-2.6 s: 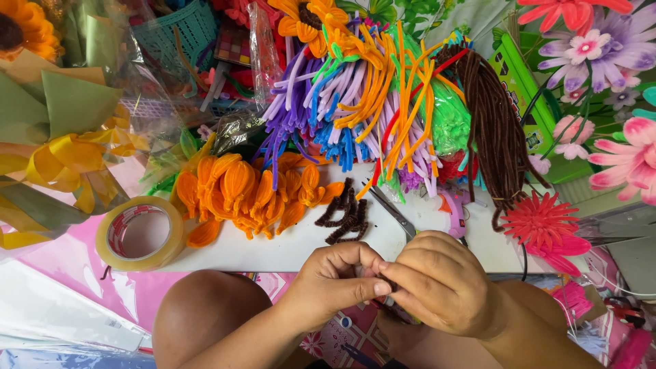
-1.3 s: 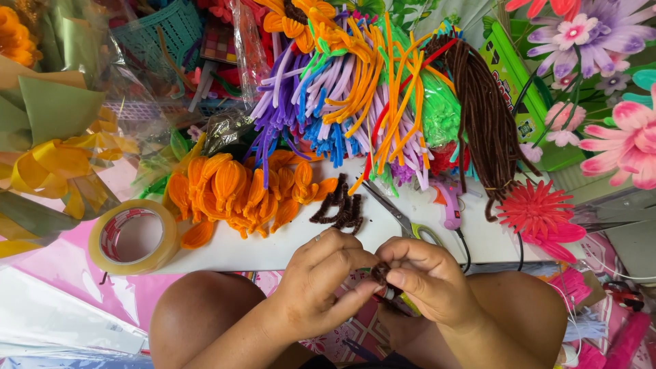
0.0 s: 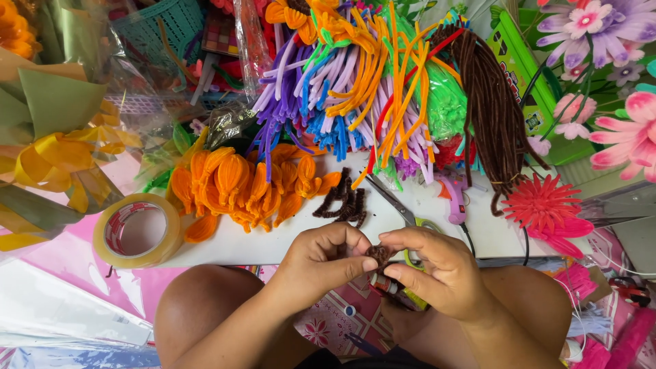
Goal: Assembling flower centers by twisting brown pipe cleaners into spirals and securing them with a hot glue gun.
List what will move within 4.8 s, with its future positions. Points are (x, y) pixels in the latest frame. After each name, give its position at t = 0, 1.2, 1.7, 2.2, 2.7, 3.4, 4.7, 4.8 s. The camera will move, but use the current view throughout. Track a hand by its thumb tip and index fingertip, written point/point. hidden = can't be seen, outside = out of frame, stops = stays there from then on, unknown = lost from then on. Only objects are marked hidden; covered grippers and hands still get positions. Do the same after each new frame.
brown pipe cleaner spiral: (378, 255) (392, 264) (423, 265) (414, 249) (379, 246) (363, 236) stops
pink hot glue gun: (454, 197) (454, 197) (454, 197) (454, 197) (454, 197) (484, 214) (481, 274) (488, 274)
left hand: (369, 266)/(368, 256) (377, 263)/(385, 259) (410, 266)/(410, 267) (403, 249)/(405, 249) (370, 248)/(379, 244) (354, 241)/(364, 232) stops
right hand: (392, 275)/(385, 244) (397, 276)/(394, 256) (425, 281)/(420, 255) (424, 263)/(419, 233) (475, 239)/(481, 232) (485, 241)/(485, 232) (442, 300)/(452, 269) (446, 300)/(455, 270)

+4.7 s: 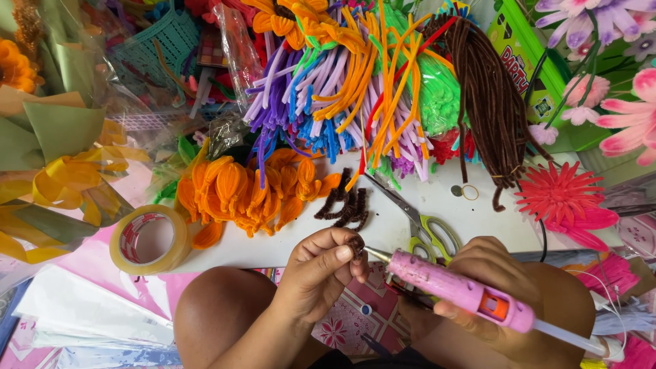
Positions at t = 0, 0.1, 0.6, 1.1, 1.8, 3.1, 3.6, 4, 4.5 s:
brown pipe cleaner spiral: (356, 246) (356, 248) (331, 237) (304, 218) (315, 220) (345, 245) (347, 250) (353, 252) (352, 251)
pink hot glue gun: (459, 290) (466, 291) (501, 241) (468, 192) (453, 203) stops
twisted brown pipe cleaner strip: (358, 222) (358, 222) (358, 222) (358, 222) (357, 230) (349, 248) (356, 249) stops
left hand: (346, 252)/(355, 243) (347, 252)/(356, 244) (322, 244)/(333, 235) (294, 223)/(304, 223) (305, 226)/(314, 225) (340, 248)/(348, 246) (342, 250)/(350, 250) (345, 254)/(352, 256) (347, 268)/(345, 254)
right hand: (433, 313)/(445, 279) (437, 312)/(447, 280) (493, 263)/(492, 240) (469, 205)/(483, 206) (353, 237)/(352, 231) (357, 251)/(353, 252) (350, 265)/(347, 259) (356, 261)/(345, 246) (359, 263)/(364, 253)

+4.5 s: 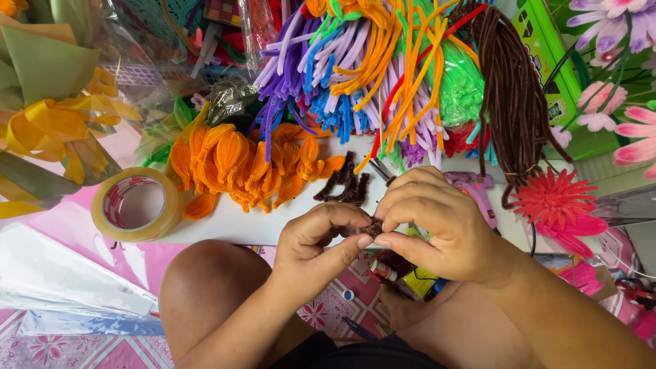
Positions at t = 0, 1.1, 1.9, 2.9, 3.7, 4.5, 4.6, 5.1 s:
brown pipe cleaner spiral: (374, 228) (375, 243) (383, 246) (374, 232) (363, 239) (371, 235) (375, 243) (384, 291)
pink hot glue gun: (476, 190) (476, 190) (476, 190) (476, 190) (476, 190) (476, 190) (476, 190) (467, 178)
twisted brown pipe cleaner strip: (383, 223) hidden (409, 215) (412, 201) (390, 265) (445, 268) (471, 296) hidden
left hand: (366, 245)/(365, 230) (366, 251)/(365, 235) (377, 258)/(370, 248) (375, 254)/(363, 241) (360, 257)/(349, 252) (355, 238)/(352, 231) (360, 247)/(358, 239) (362, 292)/(365, 272)
right hand: (380, 241)/(391, 230) (384, 249)/(378, 242) (398, 258)/(392, 250) (381, 244)/(384, 241) (380, 260)/(383, 242) (488, 238)/(486, 227) (486, 224)/(493, 213) (470, 199)/(474, 192)

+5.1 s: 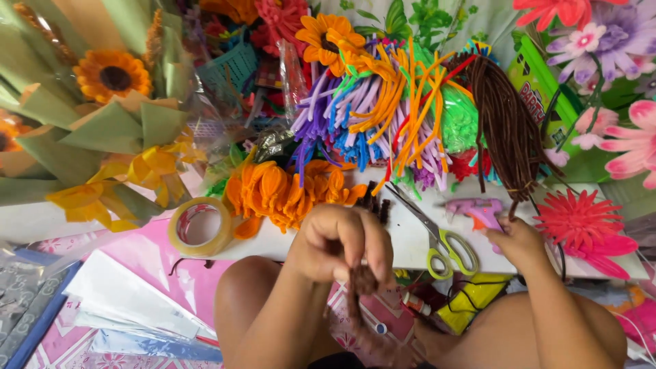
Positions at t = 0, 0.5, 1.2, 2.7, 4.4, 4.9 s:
brown pipe cleaner spiral: (362, 278) (323, 230) (328, 257) (327, 268) (332, 277) (338, 267)
pink hot glue gun: (481, 214) (467, 313) (398, 308) (395, 335) hidden hidden
twisted brown pipe cleaner strip: (363, 330) (310, 264) (312, 290) (307, 298) (318, 307) (325, 304)
left hand: (345, 277)/(348, 264) (314, 224)/(319, 218) (317, 247)/(323, 243) (317, 261)/(323, 254) (324, 270)/(326, 261) (327, 264)/(332, 257)
right hand: (488, 235)/(493, 229) (472, 327)/(451, 298) (425, 325)/(420, 315) (470, 331)/(450, 330) (476, 346)/(471, 333) unknown

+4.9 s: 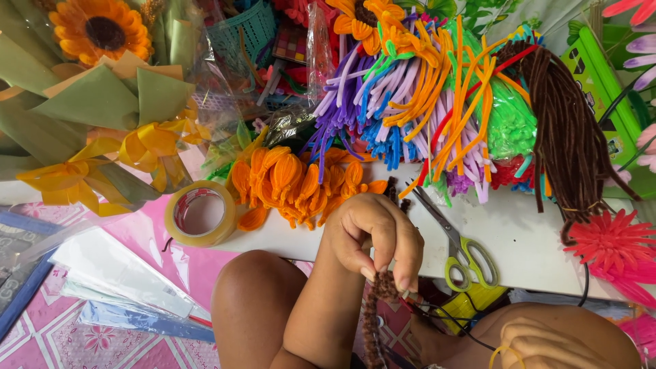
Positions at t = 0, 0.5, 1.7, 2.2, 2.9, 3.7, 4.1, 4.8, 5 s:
brown pipe cleaner spiral: (385, 285) (389, 273) (476, 227) (504, 258) (519, 278) (537, 284) (535, 288) stops
pink hot glue gun: hidden (504, 366) (555, 216) stops
twisted brown pipe cleaner strip: (370, 330) (387, 322) (517, 241) (558, 247) (525, 235) (549, 245) (542, 248) (532, 258) (535, 256)
left hand: (373, 280)/(377, 271) (378, 271)/(381, 261) (464, 242)/(455, 231) (497, 281)/(476, 274) (525, 305)/(513, 295) (533, 308)/(534, 291) (538, 311)/(542, 297) (536, 316)/(541, 305) (534, 312)/(538, 298)

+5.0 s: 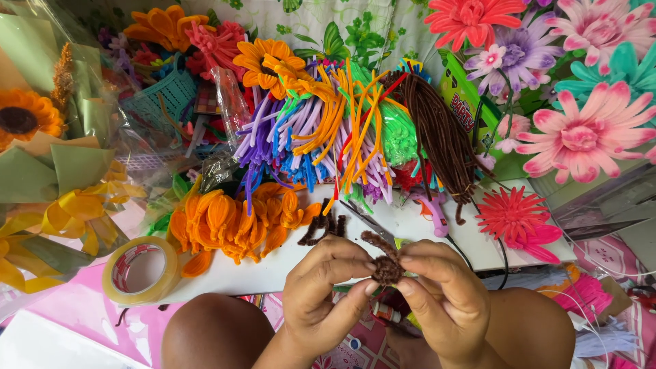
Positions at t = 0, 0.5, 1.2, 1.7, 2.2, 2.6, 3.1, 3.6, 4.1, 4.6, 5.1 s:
brown pipe cleaner spiral: (386, 271) (386, 274) (385, 274) (386, 276) (387, 271) (389, 266) (371, 272) (369, 281) (372, 277) (370, 290) (375, 286)
twisted brown pipe cleaner strip: (380, 244) (378, 251) (379, 255) (381, 260) (383, 258) hidden hidden hidden hidden hidden hidden
left hand: (375, 286)/(372, 274) (376, 290)/(371, 278) (376, 287)/(357, 263) (378, 288)/(348, 221) (381, 279)/(352, 218) (385, 280)/(384, 265) (371, 281)/(366, 275) (369, 292)/(359, 290) (373, 289)/(366, 283) (368, 300)/(363, 294) (371, 301)/(369, 277)
right hand: (400, 287)/(404, 264) (394, 290)/(401, 266) (396, 295)/(407, 267) (392, 298)/(403, 269) (390, 290)/(399, 261) (387, 280)/(404, 258) (377, 286)/(378, 256) (376, 296)/(374, 270) (377, 287)/(381, 265) (372, 304)/(374, 278) (374, 302)/(380, 270)

